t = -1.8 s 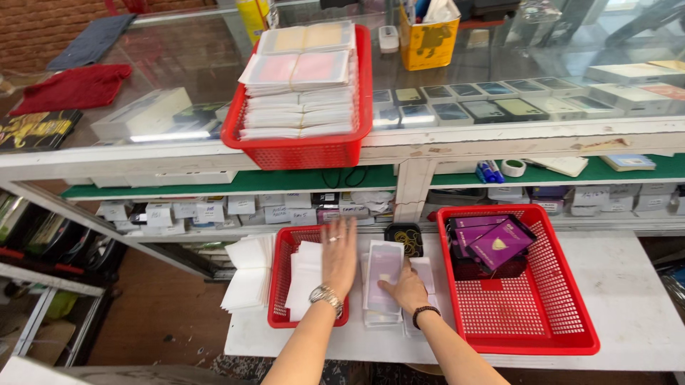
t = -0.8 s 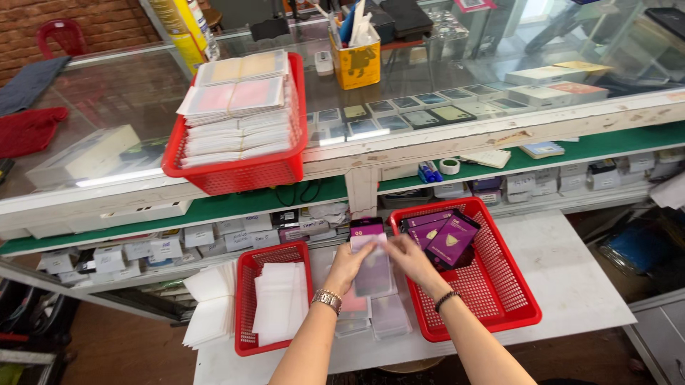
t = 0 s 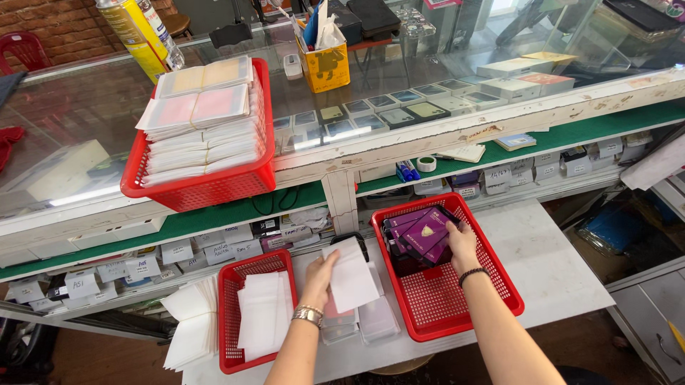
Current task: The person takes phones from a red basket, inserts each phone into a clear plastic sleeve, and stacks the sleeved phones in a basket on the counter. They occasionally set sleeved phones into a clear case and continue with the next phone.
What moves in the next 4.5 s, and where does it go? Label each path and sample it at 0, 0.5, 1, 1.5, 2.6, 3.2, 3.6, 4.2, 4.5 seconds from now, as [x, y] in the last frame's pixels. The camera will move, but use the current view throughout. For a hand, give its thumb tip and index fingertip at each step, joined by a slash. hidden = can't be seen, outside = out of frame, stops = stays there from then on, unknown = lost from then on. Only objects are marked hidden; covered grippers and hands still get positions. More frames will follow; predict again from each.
purple screen protector: [428, 231] [425, 233] [414, 222] stops
translucent white sleeve: [351, 275] [268, 310] [262, 307] stops
orange screen protector: hidden [334, 287] [334, 287] [332, 290] [329, 290] [335, 262] [361, 250] [465, 244] [445, 240]
translucent white sleeve: hidden [334, 287] [334, 287] [332, 290] [329, 290] [335, 263] [360, 251] [413, 288] [389, 256]
left hand: [339, 249]/[340, 255] [267, 294]/[242, 280] [345, 288]/[316, 265] [342, 293]/[310, 274] [344, 296]/[308, 275] [347, 254]/[339, 248] [362, 234]/[366, 232] [428, 283]/[427, 282] [398, 241]/[393, 238]
right hand: [448, 214]/[458, 212] [426, 233]/[430, 235] [414, 234]/[420, 230] [383, 248]/[379, 244] [357, 263]/[356, 264] [351, 281]/[362, 266] [374, 275]/[369, 271] [505, 223]/[495, 228] [485, 229]/[476, 230]

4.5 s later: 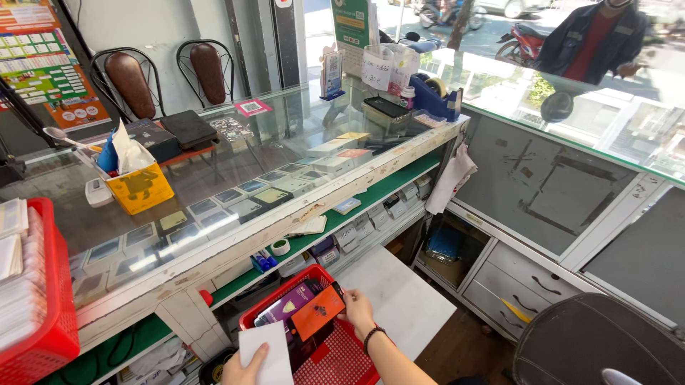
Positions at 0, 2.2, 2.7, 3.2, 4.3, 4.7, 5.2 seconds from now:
orange screen protector: [318, 311] [289, 307] stops
orange screen protector: hidden hidden outside outside [197, 384] outside [276, 308]
translucent white sleeve: hidden hidden outside outside [223, 367] [262, 381] outside
right hand: [344, 287]/[339, 290] [235, 377]/[241, 384] [239, 373]/[252, 374] outside outside/[242, 384] [278, 323]/[274, 324] [307, 283]/[315, 273]

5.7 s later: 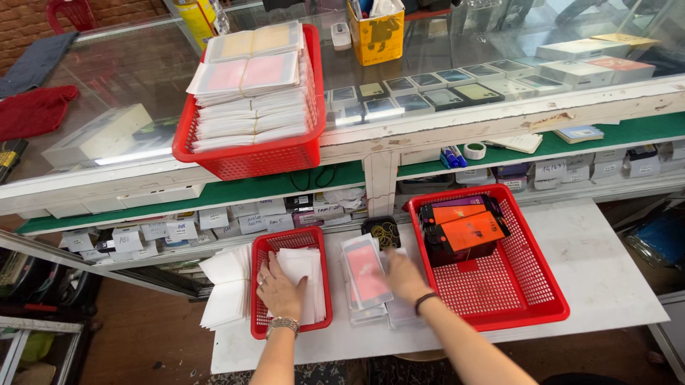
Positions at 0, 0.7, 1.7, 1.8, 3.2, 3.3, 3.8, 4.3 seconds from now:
orange screen protector: [366, 272] [382, 249] [476, 228] [471, 224] [458, 223] [456, 217] stops
translucent white sleeve: [366, 272] [382, 249] [397, 272] [398, 271] [293, 291] stops
orange screen protector: hidden hidden hidden hidden [363, 264] [364, 262] [366, 262] [374, 254]
translucent white sleeve: hidden hidden hidden hidden [363, 264] [364, 262] [366, 262] [374, 254]
left hand: [308, 276]/[269, 250] [380, 223]/[386, 224] [401, 245]/[399, 244] [398, 242]/[395, 239] [379, 277]/[348, 253] [376, 270]/[349, 249] [367, 259]/[350, 258] [369, 226]/[372, 225]
right hand: [375, 265]/[390, 244] [389, 274]/[385, 270] [510, 213]/[514, 211] [501, 215]/[517, 212] [464, 224]/[465, 221] [460, 222]/[460, 220] [377, 260]/[379, 249] [385, 267]/[378, 263]

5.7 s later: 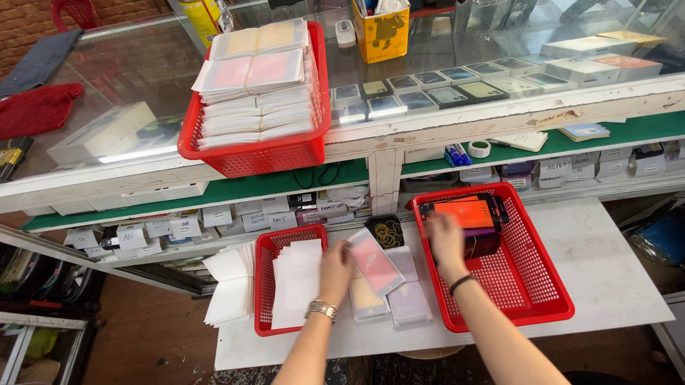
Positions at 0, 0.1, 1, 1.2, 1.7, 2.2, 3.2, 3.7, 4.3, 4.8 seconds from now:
orange screen protector: [375, 262] [372, 261] [392, 254] [412, 274] [461, 216] [458, 212] hidden hidden hidden hidden
translucent white sleeve: [375, 262] [372, 261] [390, 256] [405, 274] [319, 266] [299, 283] stops
stack of orange and purple screen protectors: hidden hidden hidden hidden hidden hidden [477, 207] [487, 187] [466, 196] [441, 225]
left hand: [346, 250]/[343, 238] [364, 257]/[356, 248] [399, 242]/[401, 245] [423, 265]/[421, 267] [329, 242]/[310, 240] [357, 239]/[340, 219] [463, 241]/[454, 199] [502, 220]/[468, 182] [493, 208]/[456, 193] [460, 208]/[432, 221]
right hand: [430, 218]/[433, 212] [392, 243]/[390, 236] [411, 246]/[407, 246] [437, 234]/[430, 235] [500, 208]/[498, 207] [502, 206]/[511, 206] [489, 204]/[495, 199] [497, 188]/[503, 171] [489, 220]/[503, 189] [464, 255]/[479, 210]

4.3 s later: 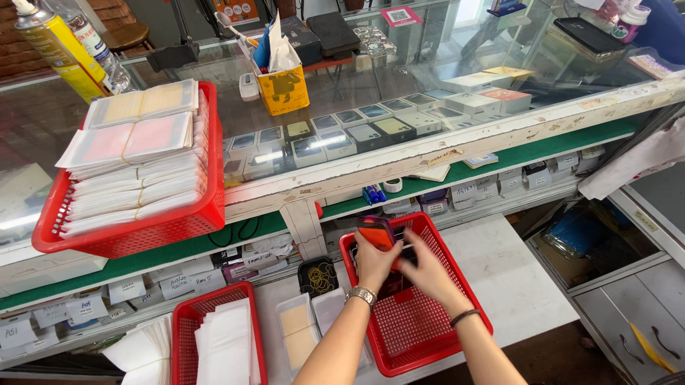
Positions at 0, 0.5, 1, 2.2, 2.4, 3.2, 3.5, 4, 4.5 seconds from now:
stack of orange and purple screen protectors: [377, 234] [358, 262] [349, 270] [278, 312] [275, 308] [289, 298] [293, 298] [294, 309] [307, 318]
yellow rubber band: hidden hidden hidden hidden hidden [308, 274] [313, 279] [324, 293] [323, 268]
left hand: [400, 244]/[369, 232] [371, 248]/[352, 262] [338, 256]/[341, 247] [273, 304]/[282, 304] [270, 303]/[277, 301] [279, 293]/[292, 285] [282, 298]/[300, 287] [279, 318]/[303, 300] [305, 341]/[312, 317]
right hand: [396, 258]/[405, 225] [380, 296]/[383, 251] [344, 326]/[353, 288] [291, 307]/[300, 298] [307, 272]/[311, 269] [302, 272]/[306, 270] [309, 284]/[313, 288] [330, 290]/[330, 297] [329, 246]/[312, 265]

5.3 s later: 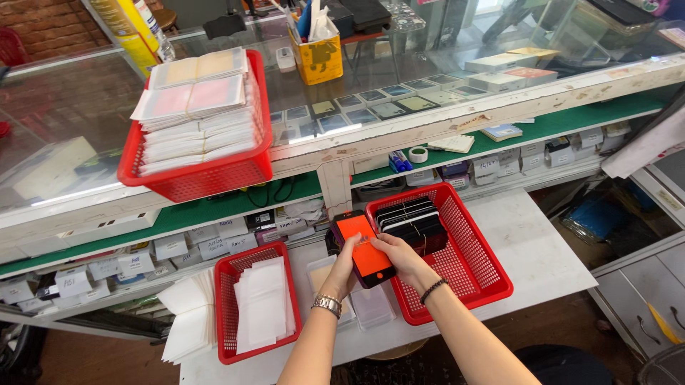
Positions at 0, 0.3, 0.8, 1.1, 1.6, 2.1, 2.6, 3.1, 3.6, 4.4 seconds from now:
stack of orange and purple screen protectors: [364, 248] [373, 256] [425, 251] [417, 241] [424, 246] stops
bundle of sleeved purple screen protectors: [371, 303] [371, 303] [371, 303] [371, 303] [371, 303] [366, 286] [341, 270] [334, 279] [307, 261] [317, 274]
yellow rubber band: [364, 244] [373, 253] [425, 251] [415, 227] [422, 240] stops
left hand: [355, 232]/[371, 232] [368, 235]/[371, 232] [377, 235]/[382, 234] [371, 239]/[378, 238] [331, 250]/[326, 246] [337, 277]/[337, 276] [327, 248]/[337, 251] [316, 246]/[342, 258] [277, 240]/[304, 246] [307, 246]/[321, 249]
right hand: [374, 239]/[367, 240] [381, 254]/[388, 245] [435, 250]/[435, 236] [431, 254]/[419, 244] [382, 236]/[381, 227] [352, 278]/[373, 266] [333, 265]/[340, 247] [326, 278]/[330, 277] [337, 295]/[342, 291] [321, 259]/[329, 244]

